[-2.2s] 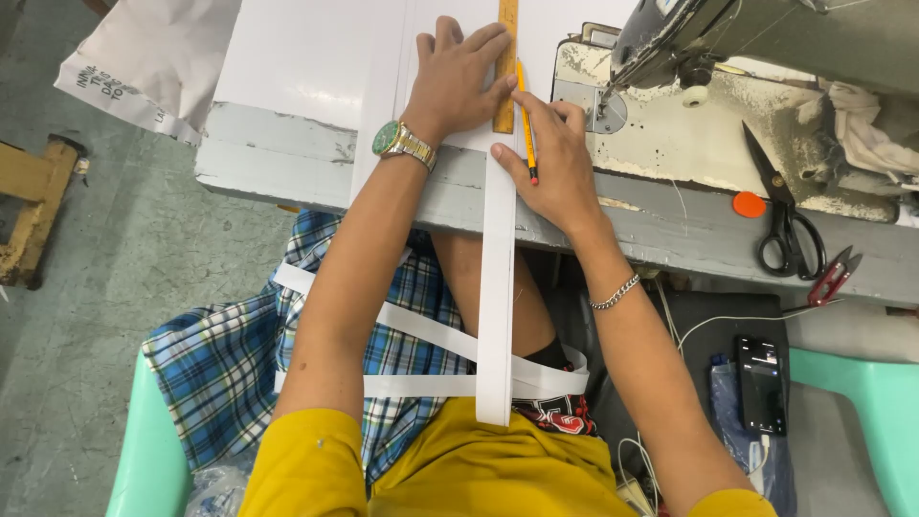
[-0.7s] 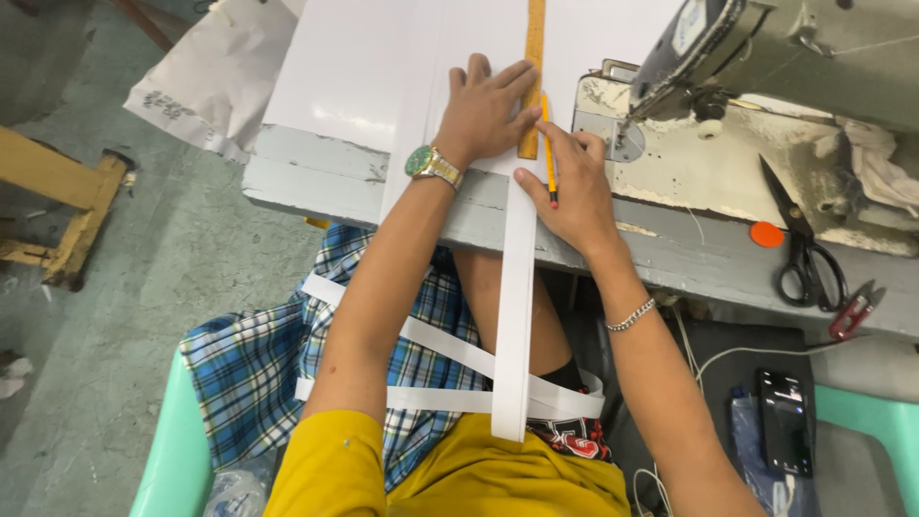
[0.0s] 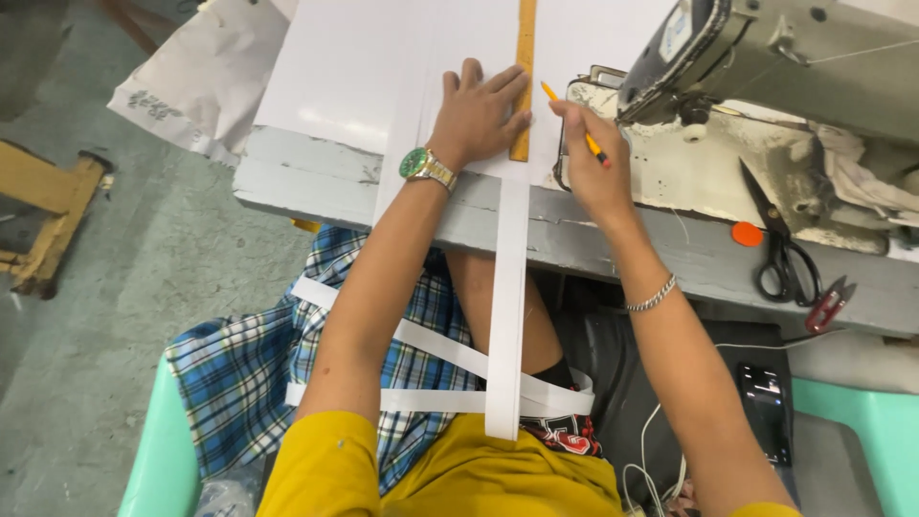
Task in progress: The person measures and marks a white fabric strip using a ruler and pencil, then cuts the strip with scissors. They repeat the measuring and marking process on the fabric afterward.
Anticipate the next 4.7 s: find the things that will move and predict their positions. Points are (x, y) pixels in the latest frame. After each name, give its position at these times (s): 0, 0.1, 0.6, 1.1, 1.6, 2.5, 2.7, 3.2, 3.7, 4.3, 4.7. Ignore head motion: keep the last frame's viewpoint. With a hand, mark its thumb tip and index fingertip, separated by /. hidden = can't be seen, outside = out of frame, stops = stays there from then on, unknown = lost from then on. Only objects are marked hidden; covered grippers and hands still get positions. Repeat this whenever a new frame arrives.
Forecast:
yellow pencil: (576, 125) (587, 108) (561, 110) (556, 116) (554, 123) (551, 66) (552, 51) (574, 1) (574, 40) (562, 40) (563, 42)
right hand: (571, 109)/(550, 107) (590, 89)/(571, 81) (562, 94)/(542, 88) (552, 102)/(536, 97) (548, 108)/(533, 101) (546, 49)/(534, 47) (551, 36)/(535, 36) outside (569, 21)/(555, 21) (554, 26)/(538, 28) (552, 27)/(566, 61)

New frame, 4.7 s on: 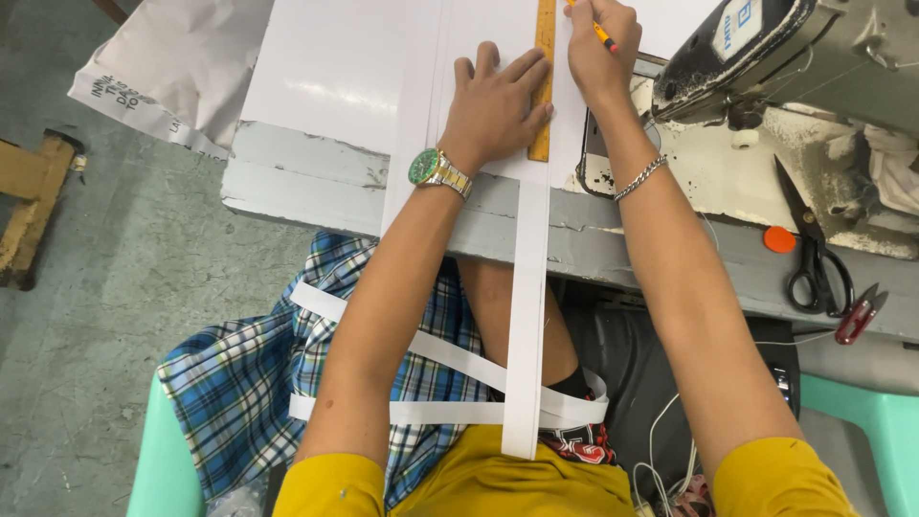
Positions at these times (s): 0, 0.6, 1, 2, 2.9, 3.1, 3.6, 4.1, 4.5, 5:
wooden ruler: (544, 65) (542, 65) (542, 63) (544, 66) (546, 58) (531, 42) (534, 27) outside (556, 81) (352, 81)
yellow pencil: (592, 22) (589, 24) (586, 12) (592, 26) (616, 192) (598, 317) (560, 417) (599, 466) (697, 501) (647, 460)
long white fabric strip: (531, 244) (531, 245) (531, 246) (524, 244) (524, 242) (519, 230) (506, 256) (522, 265) (571, 283) (544, 231)
left hand: (549, 105)/(541, 65) (549, 104)/(541, 61) (548, 106)/(538, 66) (545, 103)/(542, 64) (546, 100)/(546, 60) (526, 92)/(528, 70) (497, 92)/(505, 64) (502, 68)/(505, 45) (537, 142)/(519, 168) (355, 134)/(336, 125)
right hand: (580, 3)/(595, 44) (578, 1)/(586, 39) outside/(596, 25) outside/(588, 41) (603, 154)/(578, 138) (563, 288)/(564, 277) (497, 391)/(523, 367) (556, 405)/(558, 395) (622, 416)/(627, 401) (583, 392)/(586, 377)

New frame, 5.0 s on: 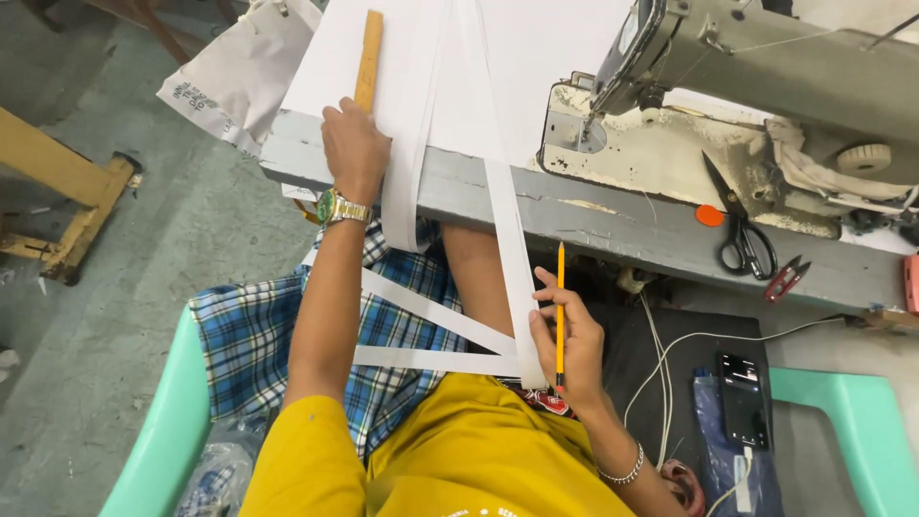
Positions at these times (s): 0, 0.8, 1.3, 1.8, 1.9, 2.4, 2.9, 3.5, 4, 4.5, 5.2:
wooden ruler: (366, 83) (378, 181) stops
yellow pencil: (560, 316) (523, 234) (638, 185) (579, 186) stops
long white fabric strip: (500, 180) (487, 156) (493, 138) (497, 141) (497, 140) (505, 137) (513, 142) (526, 185) (531, 198) (531, 201) (533, 205)
large black scissors: (735, 217) (735, 217) (735, 217) (735, 217) (740, 225) (739, 227) (670, 276) (559, 314) (552, 313) stops
left hand: (366, 124)/(353, 118) (503, 331)/(512, 318) (488, 287)/(497, 299) (490, 297)/(475, 315) (491, 299)/(476, 318) (511, 289)/(504, 305) (525, 262)/(522, 274) (532, 255)/(534, 260) (538, 262)/(538, 264) stops
right hand: (534, 314)/(536, 300) (498, 230)/(501, 215) (605, 189)/(626, 166) (754, 248)/(763, 232) (770, 276)/(773, 259) (735, 261)/(743, 257) (633, 337)/(641, 295) (552, 340)/(542, 328) (544, 338)/(536, 328) (542, 334)/(538, 330) (535, 336)/(534, 338)

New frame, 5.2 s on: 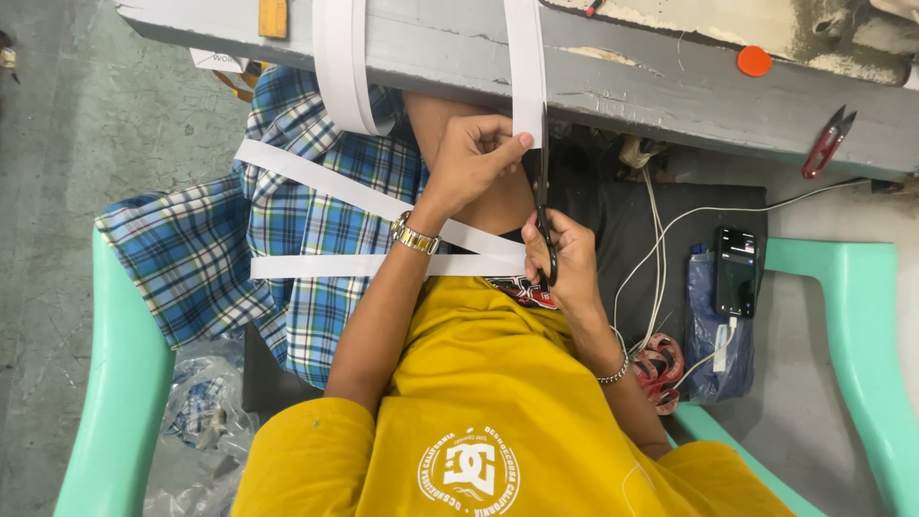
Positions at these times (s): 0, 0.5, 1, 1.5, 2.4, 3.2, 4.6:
long white fabric strip: (524, 47) (525, 59) (525, 60) (528, 62) (531, 72) (534, 78) (541, 87)
left hand: (530, 136)/(531, 141) (529, 160)/(527, 168) (530, 164)/(527, 174) (522, 143)/(509, 114) (525, 172)/(528, 129) (523, 185)/(527, 139) (524, 183)/(533, 149)

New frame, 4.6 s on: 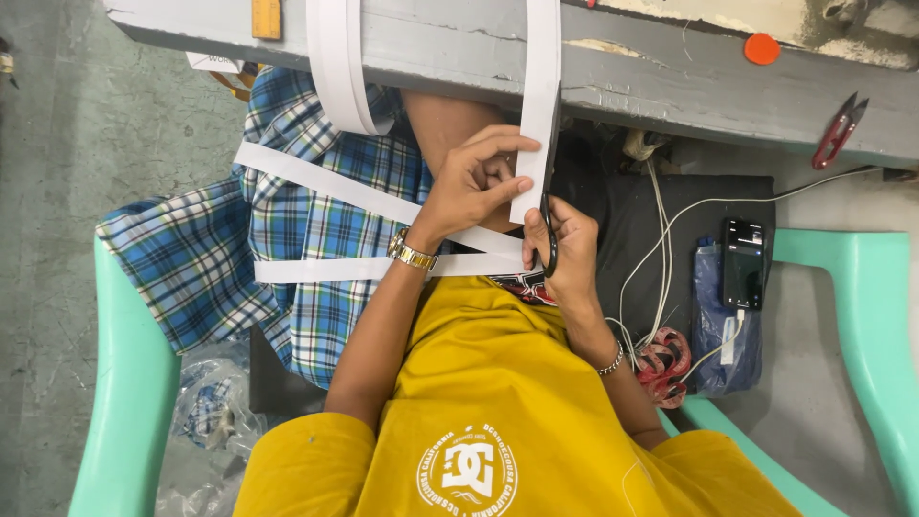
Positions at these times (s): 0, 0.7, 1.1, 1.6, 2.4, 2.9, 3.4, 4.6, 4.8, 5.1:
left hand: (526, 180)/(534, 144) (537, 159)/(545, 121) (536, 175)/(543, 131) (535, 179)/(541, 132) (531, 172)/(536, 131) (540, 191)/(544, 145) (539, 194)/(541, 147) (537, 209)/(542, 162) (536, 210)/(542, 163) (529, 163)/(537, 130)
right hand: (530, 210)/(522, 213) (535, 207)/(530, 209) (542, 204)/(532, 204) (537, 205)/(527, 218) (547, 224)/(539, 231) (552, 216)/(533, 227) (544, 216)/(533, 218) (541, 208)/(533, 213) (535, 209)/(531, 214) (534, 212)/(532, 214)

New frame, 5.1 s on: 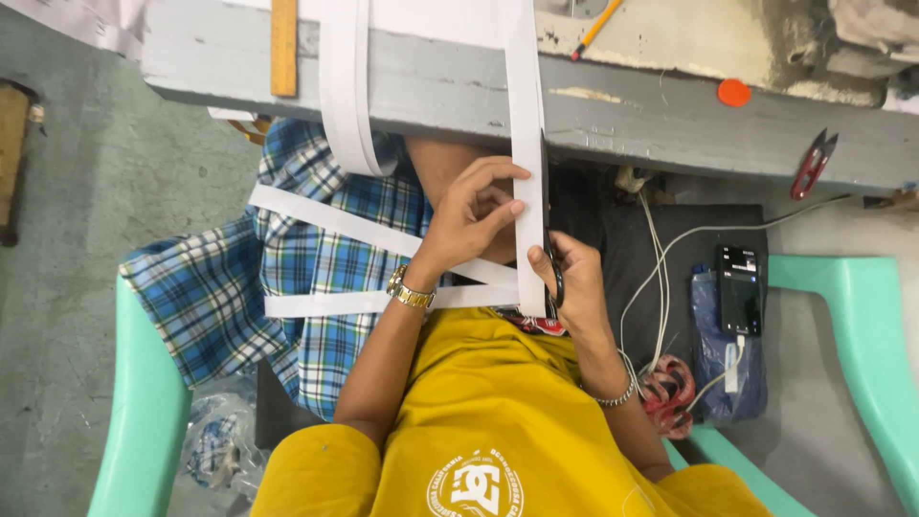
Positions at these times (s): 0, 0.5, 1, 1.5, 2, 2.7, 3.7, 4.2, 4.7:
left hand: (521, 202)/(527, 173) (531, 212)/(535, 168) (531, 222)/(535, 179) (530, 226)/(535, 182) (529, 216)/(531, 179) (528, 231)/(531, 191) (525, 192)/(530, 160) (535, 209)/(533, 168) (534, 220)/(536, 177)

